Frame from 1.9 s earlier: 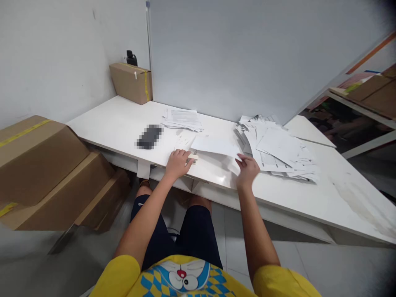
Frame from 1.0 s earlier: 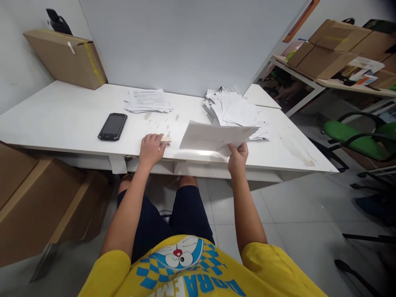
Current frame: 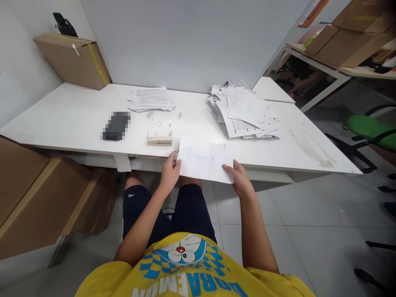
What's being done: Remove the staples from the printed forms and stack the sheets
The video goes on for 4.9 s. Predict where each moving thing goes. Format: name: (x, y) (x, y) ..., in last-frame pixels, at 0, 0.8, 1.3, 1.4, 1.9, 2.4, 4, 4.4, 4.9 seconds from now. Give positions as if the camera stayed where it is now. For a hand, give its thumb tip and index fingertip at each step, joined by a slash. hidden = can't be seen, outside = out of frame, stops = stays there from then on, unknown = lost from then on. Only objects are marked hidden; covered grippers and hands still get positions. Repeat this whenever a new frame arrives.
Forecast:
white paper form with faint print: (206, 160) (197, 163) (196, 161) (196, 161) (195, 161) (197, 159) (243, 109) (239, 112) (239, 112)
cream stapler: (160, 140) (160, 140) (160, 140) (160, 140) (160, 140) (162, 142) (159, 144) (159, 144) (159, 148)
left hand: (180, 159)/(179, 150) (171, 164)/(166, 154) (172, 162)/(165, 153) (172, 162)/(165, 153) (164, 156)/(166, 141) (165, 145)/(175, 141) (165, 147)/(170, 140) (168, 149)/(171, 140) (168, 152)/(172, 141)
right hand: (223, 164)/(222, 160) (215, 162)/(214, 155) (226, 157)/(217, 153) (223, 163)/(219, 156) (218, 166)/(217, 157) (219, 167)/(219, 158) (238, 124)/(234, 130) (181, 120)/(179, 123) (167, 102)/(172, 105)

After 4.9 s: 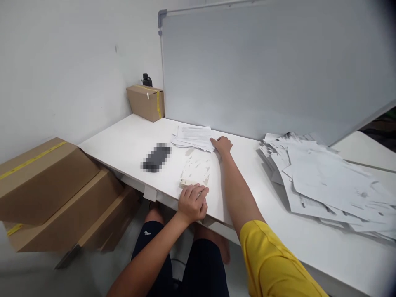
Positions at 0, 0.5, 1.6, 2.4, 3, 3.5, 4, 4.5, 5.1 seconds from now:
printed form with dense text: hidden hidden (213, 141) (250, 190) (218, 212) (198, 228) (206, 240) (245, 241) (281, 218)
printed form with bold heading: (197, 135) (206, 136) (217, 137) (259, 190) (266, 226) (230, 145) (203, 145) stops
left hand: (203, 198)/(211, 187) (204, 199)/(211, 188) (204, 200)/(210, 188) (222, 230)/(219, 214) (225, 235)/(223, 233) (181, 242)/(180, 226) (183, 239)/(184, 224) (212, 235)/(208, 217) (232, 208)/(233, 187)
right hand: (212, 138)/(217, 141) (225, 141)/(221, 142) (230, 146)/(231, 143) (280, 196)/(276, 193) (308, 246)/(302, 242) (251, 151)/(254, 155) (240, 191)/(246, 178) (294, 270)/(293, 260) (307, 236)/(303, 228)

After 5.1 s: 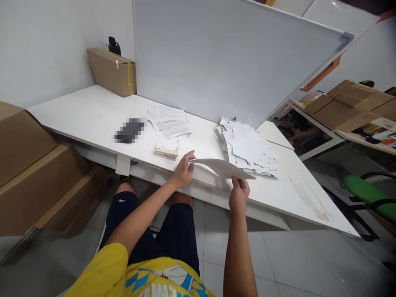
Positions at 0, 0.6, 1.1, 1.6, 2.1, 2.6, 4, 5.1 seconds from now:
printed form with dense text: (222, 168) (203, 186) (197, 181) (199, 180) (197, 180) (208, 176) (242, 141) (240, 140)
left hand: (193, 165)/(194, 151) (179, 175)/(179, 164) (169, 160)/(177, 150) (168, 159)/(180, 151) (167, 160)/(179, 153) (164, 160)/(176, 151) (163, 160)/(175, 152) (163, 124)/(164, 123)
right hand: (234, 177)/(233, 175) (221, 188)/(223, 183) (217, 184)/(218, 178) (218, 183)/(219, 177) (218, 181)/(219, 177) (232, 183)/(233, 178) (232, 141)/(245, 137) (188, 130)/(191, 124)

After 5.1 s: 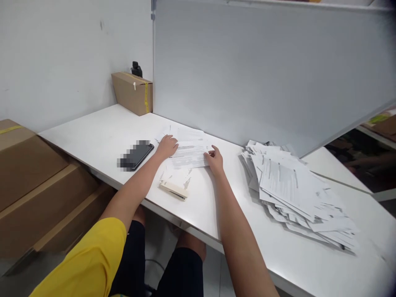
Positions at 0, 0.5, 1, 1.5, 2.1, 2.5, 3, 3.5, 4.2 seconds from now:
printed form with bold heading: (191, 150) (214, 146) (214, 145) (199, 148) (195, 145) (195, 141) (200, 145) (208, 144) (202, 140)
left hand: (176, 145)/(177, 144) (180, 150)/(179, 141) (176, 147)/(184, 147) (180, 138)/(175, 131) (178, 144)/(176, 125) (182, 145)/(187, 137) (180, 142)/(183, 138) unknown
right hand: (205, 155)/(210, 146) (233, 156)/(238, 151) (232, 156)/(236, 151) (217, 155)/(217, 149) (216, 152)/(217, 147) (212, 153)/(215, 145) (219, 152)/(219, 151) (224, 150)/(226, 148) (220, 154)/(219, 147)

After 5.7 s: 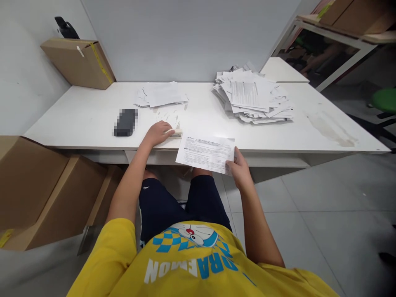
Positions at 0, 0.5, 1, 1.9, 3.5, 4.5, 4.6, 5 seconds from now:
printed form with bold heading: (206, 153) (207, 153) (207, 157) (208, 154) (250, 89) (244, 102) stops
printed form with paragraphs: hidden hidden hidden hidden hidden (173, 98) (177, 97) (181, 97)
left hand: (174, 131)/(174, 133) (175, 131)/(174, 133) (175, 131)/(174, 133) (174, 131)/(174, 133) (154, 118)/(145, 102) (163, 112)/(171, 110) (164, 111)/(170, 105) (158, 109)/(163, 107)
right hand: (224, 161)/(232, 145) (227, 158)/(232, 143) (229, 161)/(231, 146) (230, 156)/(231, 142) (251, 102)/(274, 91) (187, 99)/(190, 95) (189, 99)/(193, 94) (197, 101)/(198, 96)

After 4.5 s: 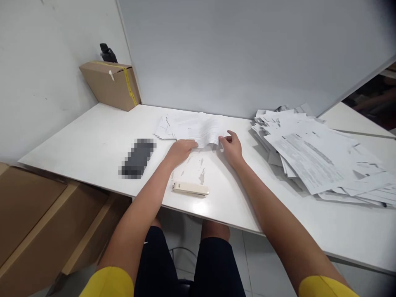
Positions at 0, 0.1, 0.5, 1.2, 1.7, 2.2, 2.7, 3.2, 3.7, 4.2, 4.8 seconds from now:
printed form with paragraphs: (203, 132) (209, 132) (214, 132) (240, 110) (230, 124) (199, 144) (204, 135) (202, 133) (200, 132) (200, 132) (250, 182)
left hand: (188, 148)/(199, 146) (189, 146)/(198, 140) (183, 143)/(189, 140) (167, 126)/(168, 126) (174, 128)/(174, 128) (180, 134)/(177, 129) (181, 129)/(176, 118) (179, 128)/(176, 123) (178, 128)/(175, 124) (178, 129)/(174, 124) (190, 179)/(193, 170)
right hand: (221, 137)/(225, 131) (225, 138)/(230, 130) (235, 141)/(235, 134) (249, 134)/(258, 128) (237, 137)/(238, 129) (225, 147)/(221, 141) (221, 142)/(221, 136) (220, 142)/(219, 135) (217, 141)/(216, 136) (216, 141)/(216, 137) (282, 213)/(276, 196)

